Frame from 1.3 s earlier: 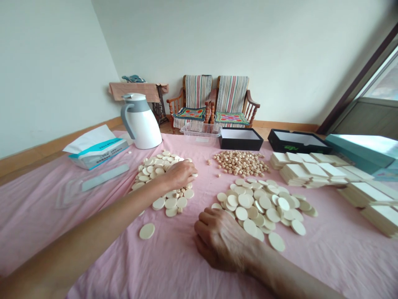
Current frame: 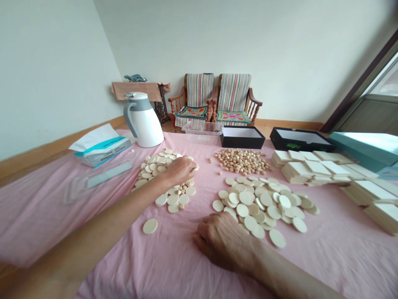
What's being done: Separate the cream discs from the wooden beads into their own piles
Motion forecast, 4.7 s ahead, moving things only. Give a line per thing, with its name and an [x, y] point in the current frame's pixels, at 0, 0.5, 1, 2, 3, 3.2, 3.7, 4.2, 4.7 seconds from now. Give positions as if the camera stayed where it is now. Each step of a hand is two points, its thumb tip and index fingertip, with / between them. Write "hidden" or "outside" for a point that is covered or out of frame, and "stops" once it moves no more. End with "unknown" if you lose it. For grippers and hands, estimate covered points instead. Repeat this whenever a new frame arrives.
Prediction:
left hand: [194, 170]/[192, 174] [195, 165]/[196, 168] [199, 169]/[201, 169] [212, 157]/[214, 153] [186, 162]/[190, 163] [196, 165]/[193, 166] [200, 168]/[202, 168] [206, 161]/[210, 159] [188, 174]/[194, 175]

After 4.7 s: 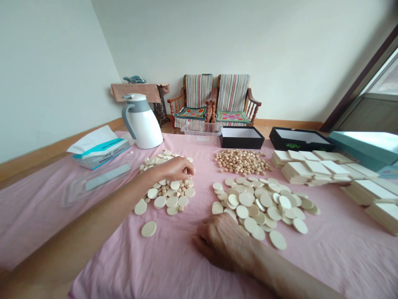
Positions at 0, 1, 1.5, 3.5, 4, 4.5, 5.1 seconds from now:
left hand: [187, 176]/[194, 177] [183, 172]/[189, 173] [192, 168]/[197, 170] [172, 155]/[172, 156] [160, 160]/[166, 161] [173, 177]/[178, 175] [214, 179]/[217, 178]

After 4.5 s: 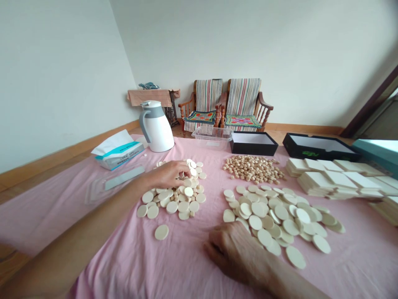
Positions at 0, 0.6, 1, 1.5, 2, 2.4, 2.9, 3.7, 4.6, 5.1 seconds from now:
small wooden bead: hidden hidden [213, 187] [213, 187] [217, 179] hidden hidden hidden hidden hidden
cream disc: hidden hidden hidden hidden hidden hidden [195, 182] [212, 172] stops
left hand: [186, 181]/[190, 179] [226, 185]/[229, 185] [199, 170]/[201, 170] [182, 178]/[186, 177] [181, 177]/[185, 175] [179, 177]/[184, 176] stops
right hand: [211, 244]/[221, 258] [211, 243]/[220, 257] [211, 242]/[220, 255] [216, 199]/[215, 205] [223, 183]/[219, 186] [205, 182]/[204, 177] [205, 182]/[202, 182] [204, 203]/[198, 199] [224, 171]/[221, 169] [237, 177]/[232, 173]

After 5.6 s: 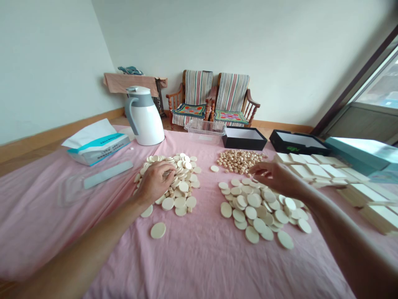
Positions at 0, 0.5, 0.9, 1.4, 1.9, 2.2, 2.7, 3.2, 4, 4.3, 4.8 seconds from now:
cream disc: hidden hidden hidden hidden hidden hidden hidden hidden [197, 170] [197, 170] [215, 180]
right hand: [255, 177]/[250, 177] [220, 172]/[213, 171] [267, 180]/[263, 176] [215, 209]/[213, 192] [230, 202]/[229, 200] [238, 200]/[234, 197] [212, 194]/[208, 189] [202, 181]/[199, 177] [231, 186]/[224, 182] [204, 177]/[200, 171] [217, 182]/[213, 181]

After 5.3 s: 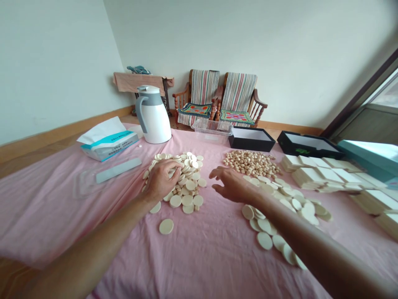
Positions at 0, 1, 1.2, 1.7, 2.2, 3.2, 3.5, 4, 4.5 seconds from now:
cream disc: hidden hidden [194, 169] [223, 185] hidden hidden hidden hidden hidden
cream disc: hidden hidden hidden hidden [188, 201] [188, 201] [188, 201] [187, 200] [222, 203]
left hand: [180, 168]/[183, 168] [175, 165]/[179, 165] [175, 165]/[179, 164] [176, 165]/[179, 165] [177, 166]/[180, 166] [186, 205]/[196, 197] [187, 205]/[200, 200] [185, 203]/[204, 201] [223, 207]/[241, 204]
right hand: [216, 186]/[211, 180] [206, 176]/[200, 170] [198, 171]/[192, 170] [231, 186]/[226, 189] [209, 204]/[200, 196] [250, 191]/[245, 190] [261, 185]/[256, 185] [259, 186]/[253, 187] [262, 186]/[256, 185]

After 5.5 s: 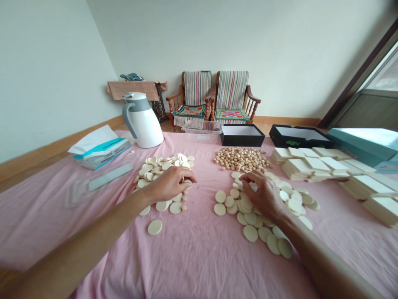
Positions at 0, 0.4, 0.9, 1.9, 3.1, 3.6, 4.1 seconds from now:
cream disc: [188, 183] [210, 204] stops
small wooden bead: hidden hidden hidden hidden [187, 191] [217, 160] hidden
left hand: [193, 184]/[200, 186] [192, 180]/[197, 184] [201, 178]/[205, 180] [185, 187]/[191, 191] [184, 191]/[188, 195] [214, 163]/[219, 158] [181, 188]/[184, 192]

